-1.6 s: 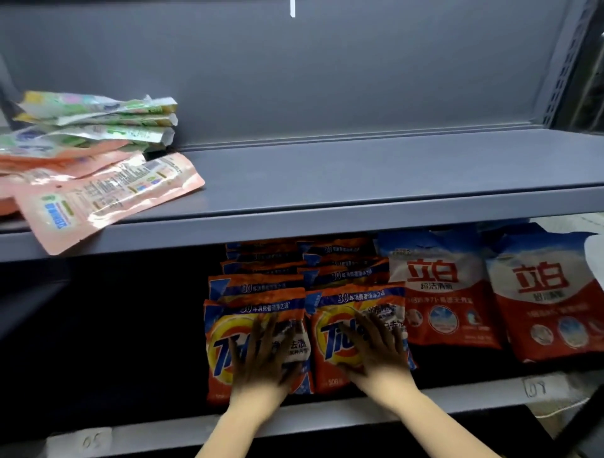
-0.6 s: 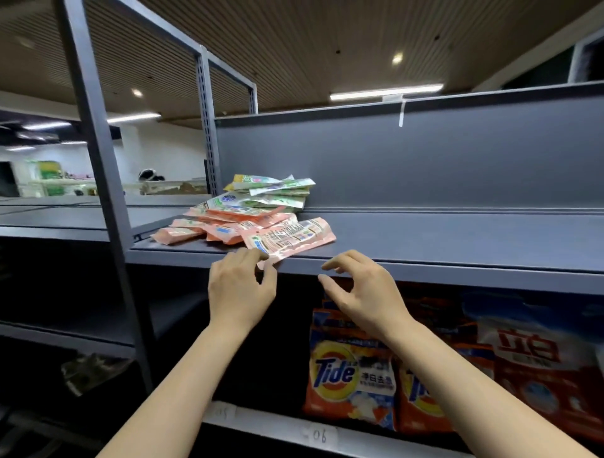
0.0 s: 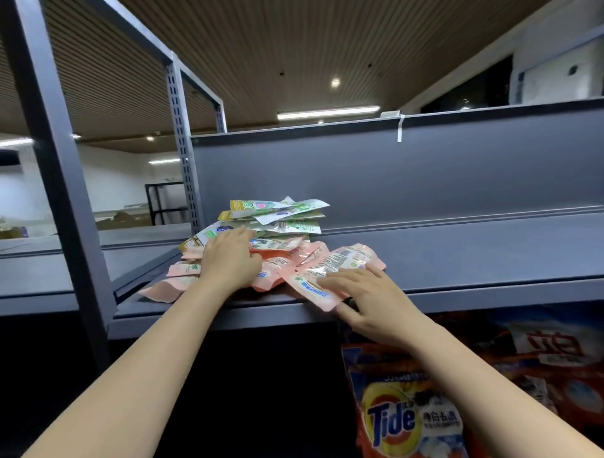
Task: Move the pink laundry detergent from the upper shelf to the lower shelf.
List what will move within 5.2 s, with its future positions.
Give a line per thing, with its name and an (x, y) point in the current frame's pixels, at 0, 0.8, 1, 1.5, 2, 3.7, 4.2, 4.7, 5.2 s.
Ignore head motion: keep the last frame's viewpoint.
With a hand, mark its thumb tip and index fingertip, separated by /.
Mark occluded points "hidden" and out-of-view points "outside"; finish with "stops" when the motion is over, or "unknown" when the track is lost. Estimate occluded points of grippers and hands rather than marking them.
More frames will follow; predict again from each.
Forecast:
pink detergent pouch: (335, 272) (362, 228) (362, 226) (379, 229) (412, 254) hidden hidden (306, 345) (306, 348)
pink detergent pouch: (283, 264) (305, 254) (301, 258) (301, 258) (295, 243) hidden hidden (316, 318) hidden
left hand: (250, 253)/(252, 229) (312, 243)/(296, 251) (293, 249)/(286, 251) (295, 233)/(287, 245) (260, 239)/(260, 251) unknown
right hand: (331, 300)/(315, 276) (382, 199)/(371, 206) (377, 222)/(370, 219) (400, 226)/(389, 224) (436, 240)/(420, 242) unknown

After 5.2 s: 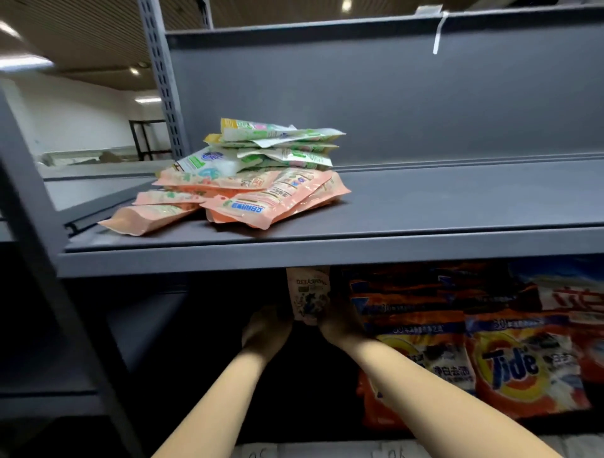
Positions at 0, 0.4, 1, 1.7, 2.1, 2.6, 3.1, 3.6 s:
pink detergent pouch: (269, 198) (269, 198) (268, 208) (362, 133) (371, 154) (369, 146) (376, 148) (413, 162)
pink detergent pouch: (212, 178) (212, 178) (234, 180) (241, 144) (230, 139) (332, 150) (331, 151) (316, 177)
left hand: (289, 310)/(286, 306) (286, 301)/(273, 310) (211, 186)/(215, 158) (201, 148)/(217, 147) (196, 110)/(214, 114) (360, 189)/(289, 135) (331, 168)/(312, 150) (282, 178)/(300, 177)
right hand: (319, 310)/(325, 292) (337, 307)/(353, 316) (289, 202)/(273, 176) (398, 80)/(376, 101) (396, 121)/(382, 118) (379, 134)/(364, 137) (381, 136)/(359, 135) (459, 136)/(439, 129)

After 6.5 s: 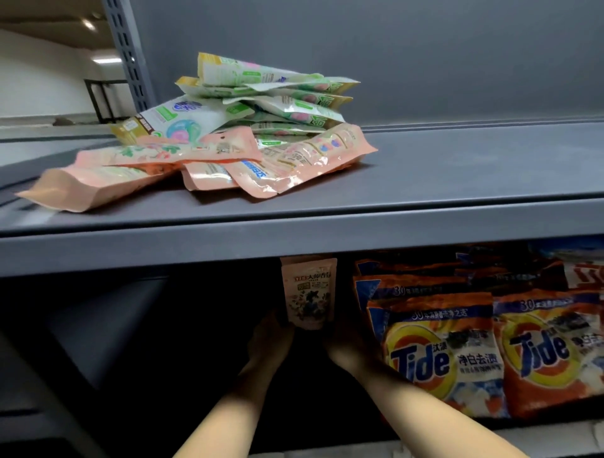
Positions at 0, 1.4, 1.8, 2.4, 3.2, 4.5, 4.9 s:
pink detergent pouch: (310, 292) (325, 310) stops
pink detergent pouch: (302, 161) (287, 174) (347, 108) (349, 119) (361, 112) (327, 310) (312, 296)
pink detergent pouch: (175, 151) (190, 144) (201, 151) (247, 149) (218, 143) (250, 360) (282, 345)
left hand: (294, 310)/(281, 301) (169, 155)/(194, 136) (169, 148)/(187, 153) (236, 112)/(233, 135) (162, 101)/(166, 122) (219, 364)/(228, 352) (265, 351)/(262, 344)
right hand: (330, 323)/(333, 309) (303, 162)/(264, 152) (433, 30)/(402, 23) (410, 77)/(406, 68) (451, 52)/(408, 86) (360, 315)/(346, 315) (323, 314)/(310, 314)

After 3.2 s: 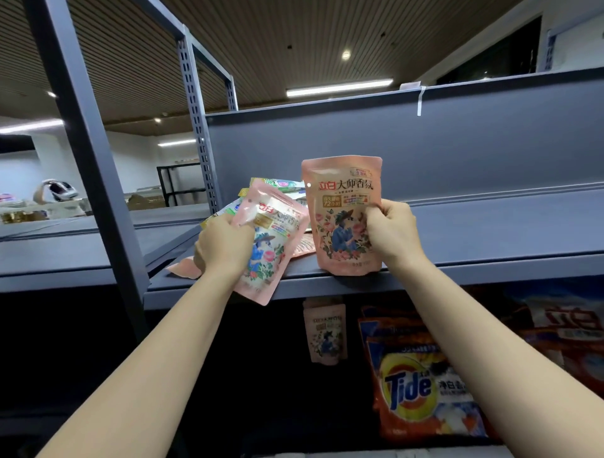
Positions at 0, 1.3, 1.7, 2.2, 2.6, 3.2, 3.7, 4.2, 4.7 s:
pink detergent pouch: (343, 215) (338, 345) (327, 335) (325, 323) stops
pink detergent pouch: (266, 242) (281, 379) (305, 373) (326, 358) stops
pink detergent pouch: (304, 246) (304, 246) (304, 246) (304, 246) (304, 246) (304, 246) (304, 246) (288, 249) (288, 248)
pink detergent pouch: (186, 268) (186, 268) (186, 268) (186, 268) (186, 268) (186, 268) (186, 268) (226, 245) (226, 256)
left hand: (243, 227)/(243, 235) (260, 379)/(266, 372) (291, 376)/(289, 371) (314, 362)/(313, 357) unknown
right hand: (369, 204)/(351, 219) (361, 347)/(352, 348) (335, 348)/(325, 349) (341, 374)/(345, 368) unknown

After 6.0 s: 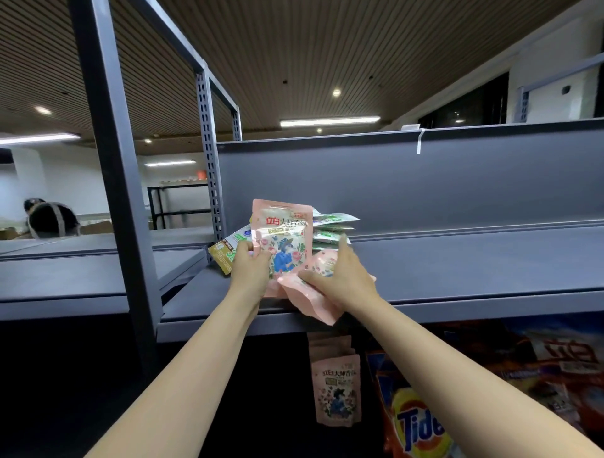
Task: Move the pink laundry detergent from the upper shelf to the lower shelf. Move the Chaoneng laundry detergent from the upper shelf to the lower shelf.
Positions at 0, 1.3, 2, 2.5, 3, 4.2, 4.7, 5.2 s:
pink detergent pouch: (319, 286) (335, 241) (371, 323) (345, 395) (339, 388) (338, 378) stops
pink detergent pouch: (282, 246) (273, 246) (288, 343) (315, 432) (336, 430) (346, 418) stops
left hand: (266, 250)/(265, 244) (253, 252)/(267, 246) (255, 326)/(262, 352) (283, 411)/(291, 416) (310, 421)/(319, 419) (334, 443)/(307, 434) (332, 393)/(314, 380) (282, 264)/(273, 263)
right hand: (298, 271)/(340, 231) (337, 242)/(339, 228) (390, 317)/(385, 333) (358, 396)/(359, 396) (355, 406)/(354, 395) (370, 442)/(372, 426) (371, 399)/(369, 375) (358, 261)/(358, 267)

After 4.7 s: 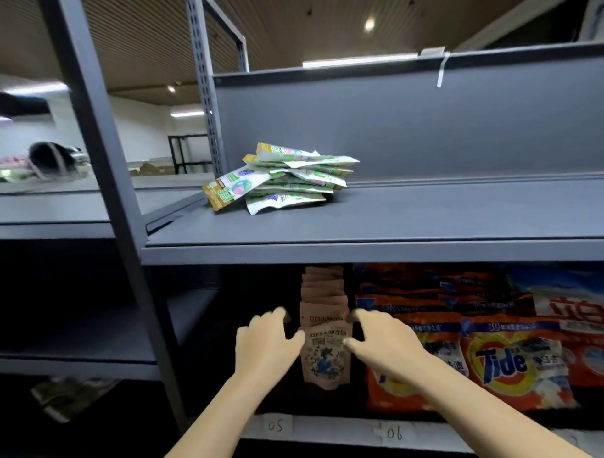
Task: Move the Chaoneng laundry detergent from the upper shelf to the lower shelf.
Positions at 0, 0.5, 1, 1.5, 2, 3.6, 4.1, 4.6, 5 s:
white-green Chaoneng detergent pouch: (287, 154) (287, 154) (283, 152) (299, 144) (317, 129) (326, 342) (257, 335) (276, 307) (265, 300)
white-green Chaoneng detergent pouch: (236, 186) (236, 186) (247, 186) (257, 197) (254, 189) (240, 330) (260, 292) (273, 275) (276, 269)
left hand: (303, 322)/(289, 310) (261, 199)/(253, 198) (230, 176)/(226, 178) (237, 169)/(224, 179) (227, 165)/(218, 175) (202, 338)/(210, 343) (231, 305)/(235, 312) (253, 292)/(253, 293) (255, 308)/(245, 301)
right hand: (340, 331)/(345, 311) (338, 196)/(338, 204) (315, 151)/(320, 166) (325, 139)/(320, 140) (347, 110)/(341, 113) (367, 330)/(358, 352) (265, 338)/(266, 332) (283, 317)/(296, 309) (278, 301)/(290, 298)

